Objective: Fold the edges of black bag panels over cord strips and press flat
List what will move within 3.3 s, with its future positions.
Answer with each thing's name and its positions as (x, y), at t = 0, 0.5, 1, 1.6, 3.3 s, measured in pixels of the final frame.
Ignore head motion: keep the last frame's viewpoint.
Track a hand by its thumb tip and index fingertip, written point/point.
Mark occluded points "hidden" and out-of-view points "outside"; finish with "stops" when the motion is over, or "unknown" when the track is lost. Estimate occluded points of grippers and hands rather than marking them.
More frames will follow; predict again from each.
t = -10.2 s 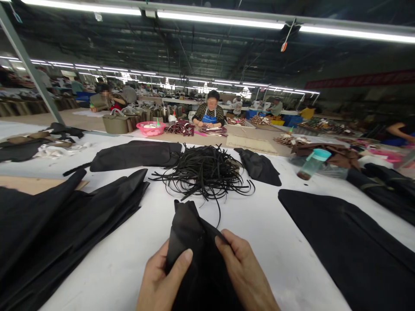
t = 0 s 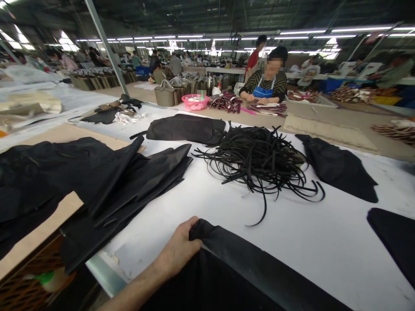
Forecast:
black rounded bag panel: (233, 278) (233, 278) (239, 294) (238, 299) (238, 294)
left hand: (203, 246)/(208, 236) (194, 228)/(197, 223) (180, 228)/(190, 217) (169, 226)/(180, 214) unknown

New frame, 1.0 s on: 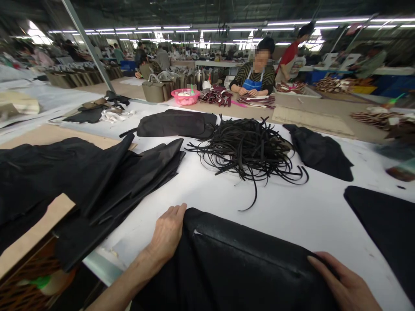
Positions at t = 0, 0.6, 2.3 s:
left hand: (177, 218)/(186, 207) (165, 217)/(176, 205) unknown

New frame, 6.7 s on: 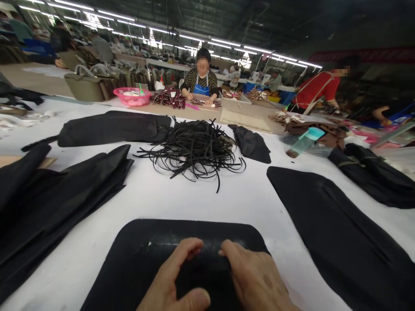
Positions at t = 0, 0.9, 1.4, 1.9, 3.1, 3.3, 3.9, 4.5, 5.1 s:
thin black cord strip: hidden hidden (174, 280) (168, 272) (194, 248) (194, 246) (195, 245) (195, 244) (192, 247)
thin black cord strip: hidden hidden (151, 266) hidden (96, 261) (100, 256) (99, 254) (102, 251) (91, 279)
right hand: (236, 262)/(224, 264) (213, 266)/(211, 285) (183, 288)/(174, 290) (212, 273)/(212, 286) (239, 254)/(243, 264) (239, 251)/(245, 264) (243, 248)/(247, 262) (242, 248)/(248, 262) (236, 261)/(225, 248)

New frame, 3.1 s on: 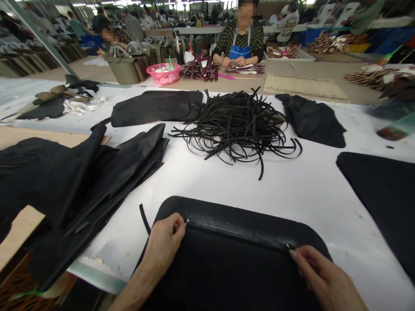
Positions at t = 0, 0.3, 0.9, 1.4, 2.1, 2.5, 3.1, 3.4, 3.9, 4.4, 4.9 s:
thin black cord strip: (237, 239) (234, 238) (228, 237) (227, 236) (231, 238) (230, 237) (235, 238) stops
thin black cord strip: (147, 226) (149, 223) (148, 220) (150, 219) (144, 242) (170, 233) (132, 238) (208, 251) (217, 253) (233, 245) (240, 228)
left hand: (184, 223)/(181, 233) (185, 223)/(182, 233) (185, 224)/(180, 228) (186, 224)/(180, 230) (188, 238)/(199, 228) (200, 251)/(221, 234) (166, 237)/(179, 218) (198, 228)/(203, 213) (208, 231)/(214, 235) (189, 234)/(187, 246) (190, 213)/(183, 221)
right hand: (291, 256)/(293, 266) (291, 252)/(299, 269) (298, 251)/(304, 269) (296, 251)/(305, 269) (290, 266)/(273, 247) (257, 260)/(241, 241) (301, 276)/(292, 264) (222, 298)/(216, 262) (228, 260)/(228, 279) (283, 253)/(295, 279) (294, 240)/(301, 257)

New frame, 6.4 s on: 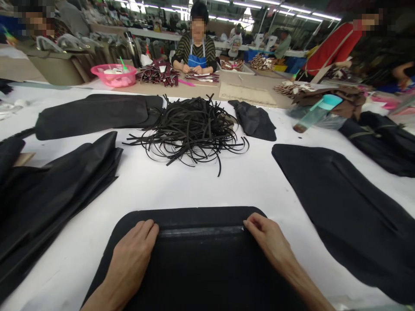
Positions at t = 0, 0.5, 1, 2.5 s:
left hand: (143, 239)/(157, 230) (140, 251)/(167, 229) (139, 249)/(161, 228) (129, 257)/(154, 232)
right hand: (246, 221)/(252, 233) (248, 221)/(251, 231) (247, 222)/(252, 226) (255, 239)/(239, 226)

